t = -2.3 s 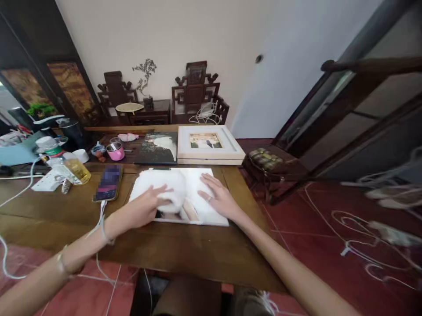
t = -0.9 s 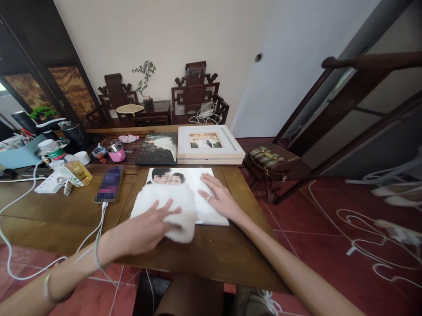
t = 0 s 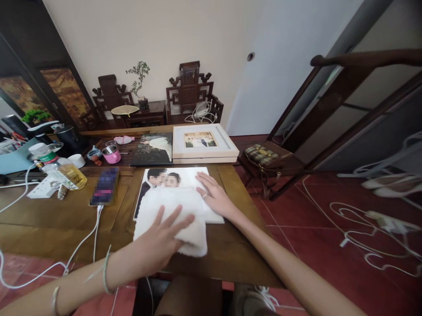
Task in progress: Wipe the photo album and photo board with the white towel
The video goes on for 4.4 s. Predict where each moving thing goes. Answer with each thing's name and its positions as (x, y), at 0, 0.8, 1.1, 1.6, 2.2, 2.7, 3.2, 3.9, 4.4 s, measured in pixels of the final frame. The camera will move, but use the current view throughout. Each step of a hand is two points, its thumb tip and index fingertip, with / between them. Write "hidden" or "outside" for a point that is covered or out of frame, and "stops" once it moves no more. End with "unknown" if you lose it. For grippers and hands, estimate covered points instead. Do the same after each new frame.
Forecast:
white towel: (171, 219) (177, 221) (179, 190) (184, 226) (190, 171) (165, 184) (158, 178) (160, 196) (156, 213)
left hand: (167, 245)/(187, 243) (176, 244)/(195, 239) (181, 207)/(199, 205) (189, 254)/(200, 251) (203, 174)/(205, 177) (169, 200)/(181, 196) (162, 193)/(175, 190) (158, 214)/(176, 211) (161, 236)/(174, 239)
right hand: (197, 188)/(192, 177) (199, 187)/(192, 176) (203, 179)/(196, 173) (200, 183)/(195, 173) (197, 188)/(191, 179) stops

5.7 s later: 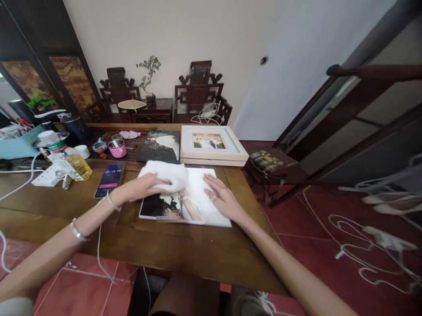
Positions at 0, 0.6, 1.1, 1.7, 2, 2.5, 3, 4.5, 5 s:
white towel: (164, 177) (160, 206) (164, 174) (164, 211) (169, 184) (175, 209) (179, 173) (176, 182) (185, 171)
left hand: (168, 191)/(170, 193) (160, 232)/(165, 236) (168, 185)/(168, 188) (165, 237)/(172, 242) (175, 202)/(184, 201) (178, 233)/(189, 233) (187, 184)/(195, 182) (184, 196)/(194, 194) (187, 179)/(199, 183)

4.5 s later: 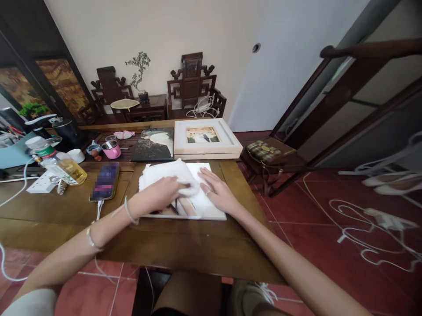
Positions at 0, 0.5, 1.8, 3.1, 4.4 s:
white towel: (169, 180) (177, 169) (167, 179) (173, 198) (162, 178)
left hand: (178, 194)/(188, 191) (180, 176)/(193, 180) (165, 193)/(188, 193) (167, 216)/(192, 225) (174, 195)/(181, 194)

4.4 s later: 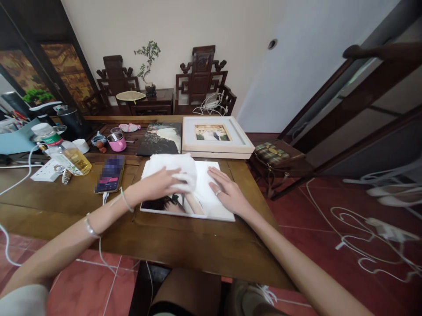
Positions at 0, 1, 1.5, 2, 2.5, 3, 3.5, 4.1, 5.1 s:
white towel: (169, 174) (170, 164) (174, 209) (156, 161) (158, 199) (162, 166) (160, 209) (165, 172) (178, 200)
left hand: (181, 192)/(188, 191) (185, 177)/(187, 180) (182, 241)/(189, 242) (165, 173)/(165, 176) (162, 236)/(165, 237) (169, 176)/(167, 180) (168, 245)/(168, 244) (177, 189)/(176, 191) (193, 234)/(195, 227)

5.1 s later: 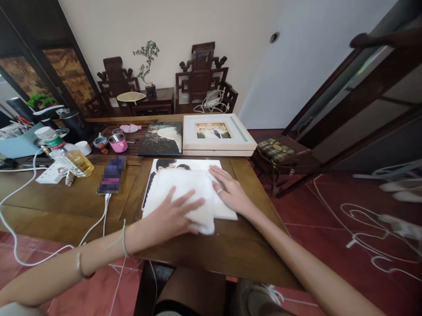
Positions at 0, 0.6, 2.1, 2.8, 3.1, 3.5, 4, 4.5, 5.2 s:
white towel: (179, 199) (179, 168) (176, 192) (179, 164) (169, 174) (183, 202) (150, 173) (175, 215) (155, 192)
left hand: (195, 233)/(197, 226) (195, 185)/(197, 174) (190, 218)/(200, 214) (185, 171)/(190, 176) (172, 188)/(187, 187) (180, 227)/(203, 224) (147, 189)/(165, 187) (167, 244)/(188, 244) (151, 216)/(175, 212)

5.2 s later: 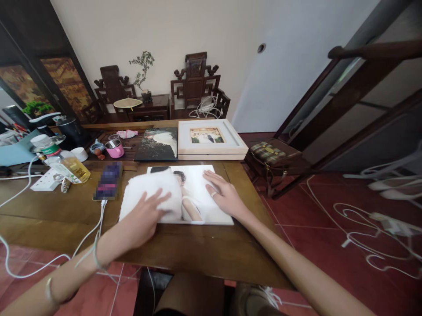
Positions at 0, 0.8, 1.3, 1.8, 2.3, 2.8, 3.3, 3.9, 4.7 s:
white towel: (152, 197) (156, 185) (158, 211) (152, 171) (161, 208) (159, 175) (164, 183) (163, 207) (165, 170)
left hand: (148, 221)/(171, 216) (153, 205)/(174, 202) (150, 238)/(179, 235) (149, 186)/(166, 183) (151, 230)/(176, 231) (157, 190)/(177, 188) (160, 197)/(180, 202) (153, 226)/(177, 236) (161, 177)/(172, 182)

